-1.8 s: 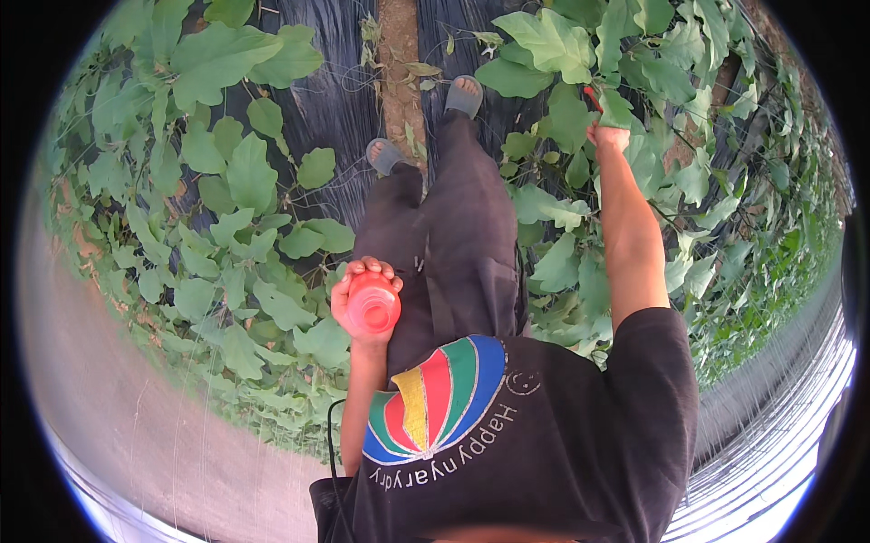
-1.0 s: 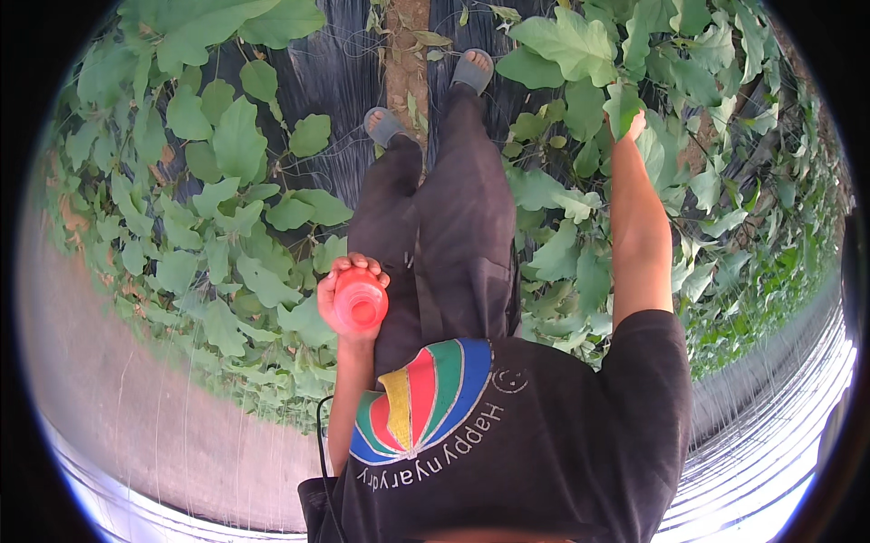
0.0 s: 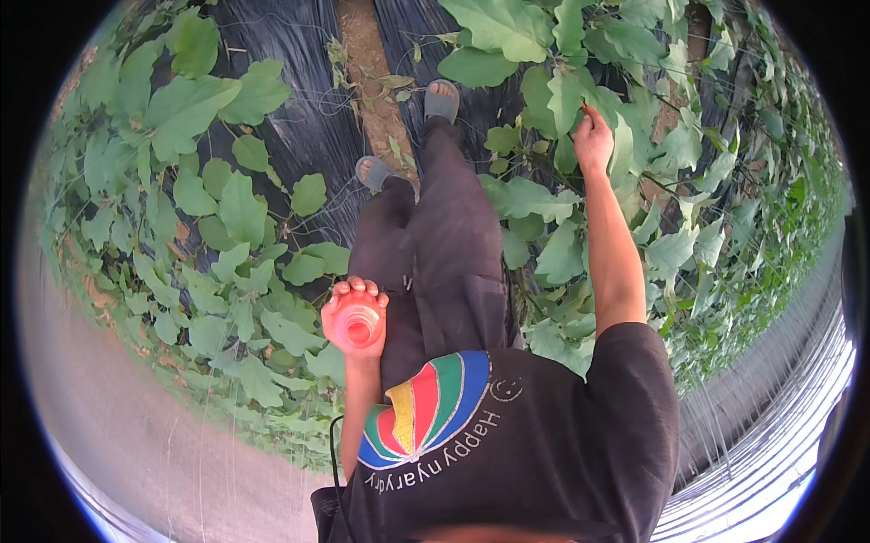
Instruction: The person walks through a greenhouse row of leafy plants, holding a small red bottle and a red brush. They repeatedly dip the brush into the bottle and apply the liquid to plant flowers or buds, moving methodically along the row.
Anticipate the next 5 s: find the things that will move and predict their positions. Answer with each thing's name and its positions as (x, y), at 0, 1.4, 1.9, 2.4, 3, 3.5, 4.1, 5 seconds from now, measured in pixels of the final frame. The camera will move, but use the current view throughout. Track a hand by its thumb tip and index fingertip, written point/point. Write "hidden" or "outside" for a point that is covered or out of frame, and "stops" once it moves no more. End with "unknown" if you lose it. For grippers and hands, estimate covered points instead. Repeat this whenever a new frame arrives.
small red bottle: (356, 320) (397, 261) (408, 261) (418, 265) (389, 256) (353, 256) (345, 246) (388, 219)
red brush: (587, 111) (563, 40) (571, 37) (573, 39) (606, 55) (595, 142) outside outside
left hand: (334, 298)/(346, 294) (382, 233)/(401, 229) (392, 235)/(411, 230) (402, 238)/(420, 233) (370, 224)/(387, 221) (336, 228)/(349, 224) (328, 223)/(338, 218) (367, 197)/(379, 189)
right hand: (585, 115)/(587, 106) (578, 53)/(572, 53) (588, 54)/(581, 53) (588, 52)/(584, 53) (623, 83)/(618, 79) (599, 185)/(600, 172) outside outside

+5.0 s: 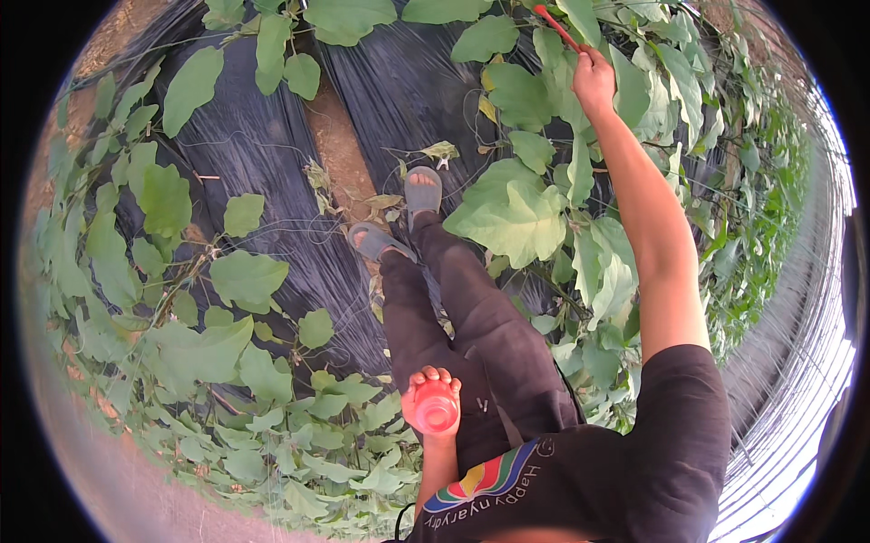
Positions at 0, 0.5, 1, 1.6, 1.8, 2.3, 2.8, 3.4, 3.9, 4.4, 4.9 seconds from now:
small red bottle: (435, 407) (424, 405) (441, 382) (441, 368) (441, 369) (432, 376) (412, 393) (395, 417) (369, 419) (370, 396) (362, 386)
red brush: (560, 31) (572, 59) (560, 82) (542, 90) (547, 93) (550, 97) (533, 107) (396, 132) (258, 117) (252, 32) (254, 39)
left hand: (410, 388)/(422, 383) (400, 385)/(412, 379) (416, 363)/(426, 358) (415, 349)/(427, 342) (415, 350)/(427, 342) (407, 356)/(418, 349) (390, 374)/(401, 369) (371, 397)/(379, 394) (348, 403)/(350, 400) (351, 382)/(350, 376) (342, 373)/(341, 365)
right hand: (580, 53)/(577, 46) (576, 59)/(574, 56) (566, 24)/(563, 30) (547, 34)/(558, 44) (548, 32)/(561, 44) (541, 51)/(543, 52) (526, 37)/(509, 47) (407, 87)/(409, 106) (276, 121)/(276, 105) (257, 34)/(266, 22) (253, 34)/(263, 23)

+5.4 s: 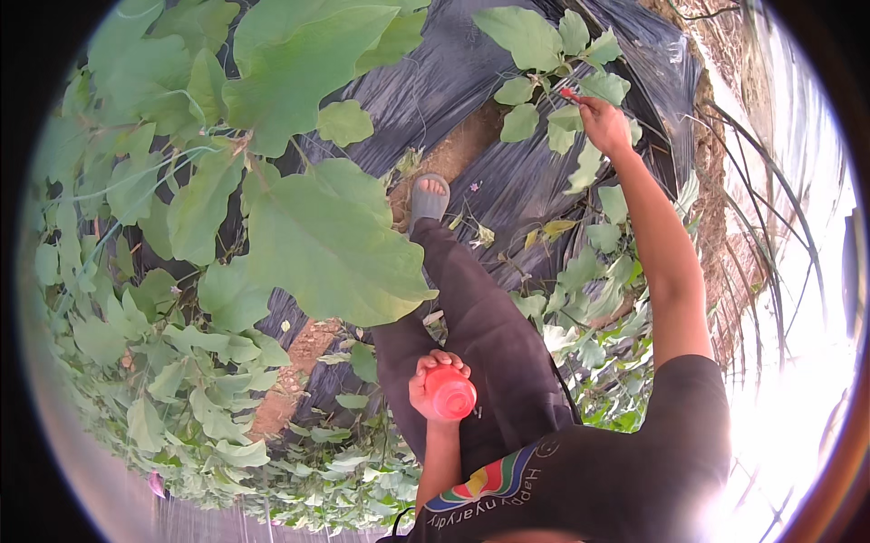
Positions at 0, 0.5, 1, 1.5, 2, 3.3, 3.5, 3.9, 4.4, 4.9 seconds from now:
small red bottle: (450, 392) (426, 396) (406, 396) (386, 396) (400, 385) (462, 346) (469, 341) (472, 352) (453, 380) (415, 412)
red brush: (574, 98) (575, 99) (577, 108) (545, 160) outside hidden hidden hidden (493, 102) hidden
left hand: (420, 373)/(434, 367) (398, 375)/(411, 371) unknown
right hand: (583, 106)/(582, 103) (586, 107)/(586, 102) (578, 113)/(581, 108) (559, 189)/(559, 175) outside outside outside outside (528, 136)/(522, 123) (419, 217)/(414, 200)

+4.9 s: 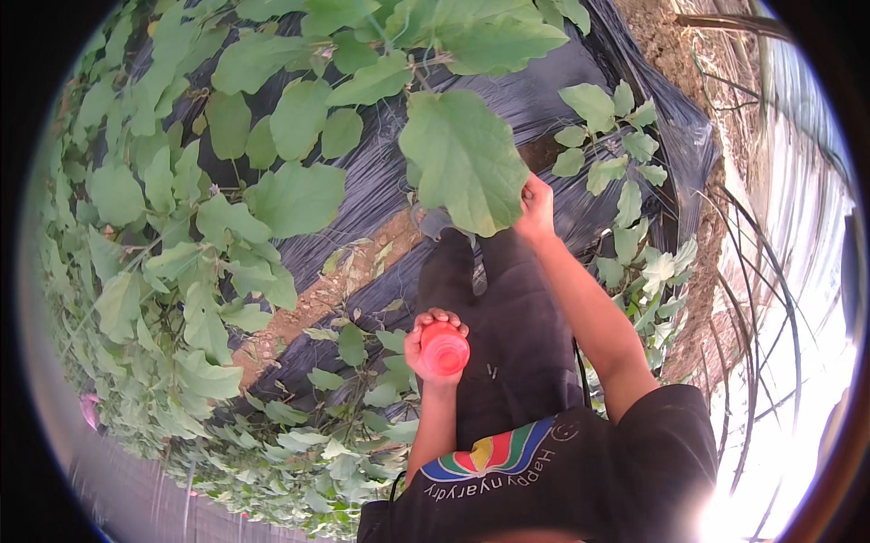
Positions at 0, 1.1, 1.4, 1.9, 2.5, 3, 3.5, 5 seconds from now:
small red bottle: (443, 349) (428, 360) (431, 360) (434, 354) (437, 349) (438, 350) (436, 351) (392, 337)
red brush: hidden (315, 50) (330, 42) (320, 42) (316, 47) (318, 45) (321, 39) (344, 394)
left hand: (418, 328)/(431, 323) (405, 349)/(408, 347) (409, 350)/(412, 346) (412, 346)/(416, 342) (415, 342)/(419, 337) (415, 342)/(419, 336) (413, 343)/(417, 337) (367, 343)/(368, 335)
right hand: (501, 181)/(499, 169) (315, 47)/(327, 32) (315, 28)/(327, 21) (298, 32)/(312, 21) (291, 37)/(306, 28) (294, 33)/(310, 23) (302, 29)/(314, 19) (361, 404)/(348, 400)

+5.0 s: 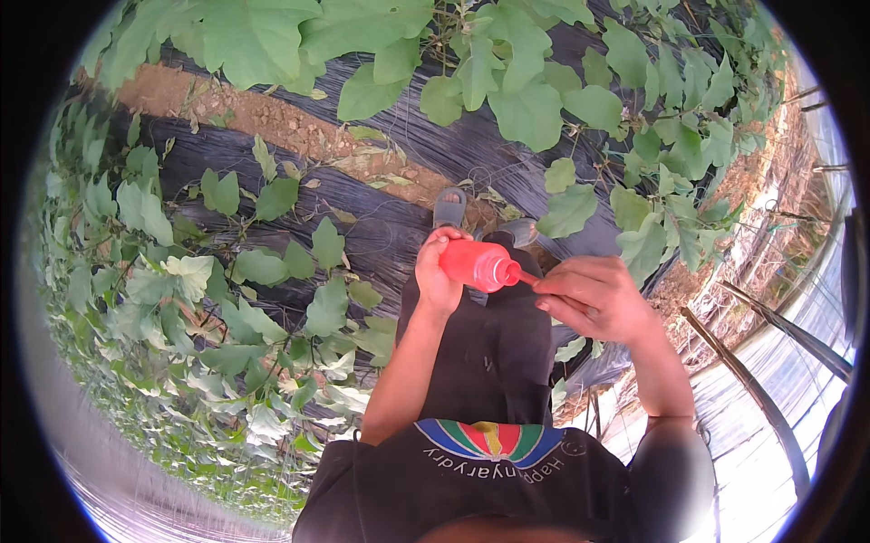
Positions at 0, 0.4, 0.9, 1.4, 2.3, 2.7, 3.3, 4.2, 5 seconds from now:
small red bottle: (477, 265) (482, 267) (460, 239) (472, 218) (488, 171) (464, 177) (522, 210) (547, 243) (539, 247)
red brush: (530, 280) (526, 278) (565, 265) (629, 219) (626, 140) (599, 115) (519, 23) (499, 21) (495, 19)
left hand: (441, 241)/(455, 238) (449, 241)/(463, 239) (432, 219)/(443, 218) (447, 193)/(459, 193) (454, 149)/(470, 144) (441, 156)/(457, 150) (501, 183)/(518, 177) (522, 219)/(541, 210) (515, 222)/(535, 213)
right hand: (543, 304)/(545, 291) (536, 295)/(537, 287) (589, 278)/(593, 260) (643, 227)/(660, 208) (686, 140)/(690, 135) (662, 127)/(659, 125) (562, 57)/(553, 53) (522, 32)/(513, 32) (515, 33)/(514, 32)

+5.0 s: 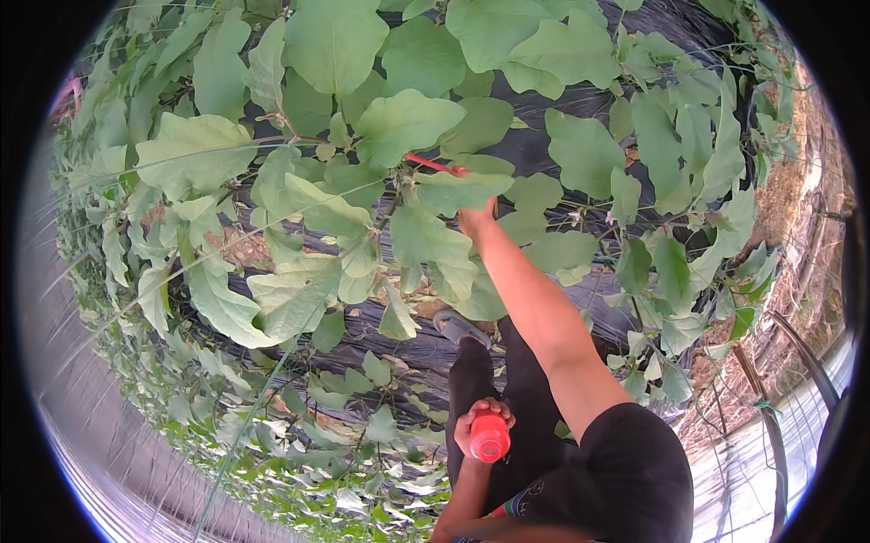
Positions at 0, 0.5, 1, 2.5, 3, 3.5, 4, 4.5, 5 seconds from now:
small red bottle: (488, 436) (464, 456) (407, 471) (319, 433) (279, 414) (257, 397) (222, 388) (212, 383) (205, 379)
red brush: (432, 164) (477, 182) (505, 302) (283, 359) (244, 365) (221, 363) (213, 330) (211, 316) (182, 335)
left hand: (472, 414)/(485, 408) (450, 435)/(463, 432) (393, 453)/(398, 453) (311, 420)/(310, 419) (272, 401)/(271, 399) (250, 381)/(250, 379) (222, 376)/(219, 375) (214, 367)/(210, 368) (202, 360)/(201, 363)
right hand: (459, 173)/(459, 167) (499, 186)/(491, 183) (530, 331)/(523, 322) (303, 355)/(298, 354) (262, 354)/(256, 355) (232, 355)/(227, 354) (212, 329)/(208, 327) (207, 320)/(204, 318) (187, 346)/(180, 342)

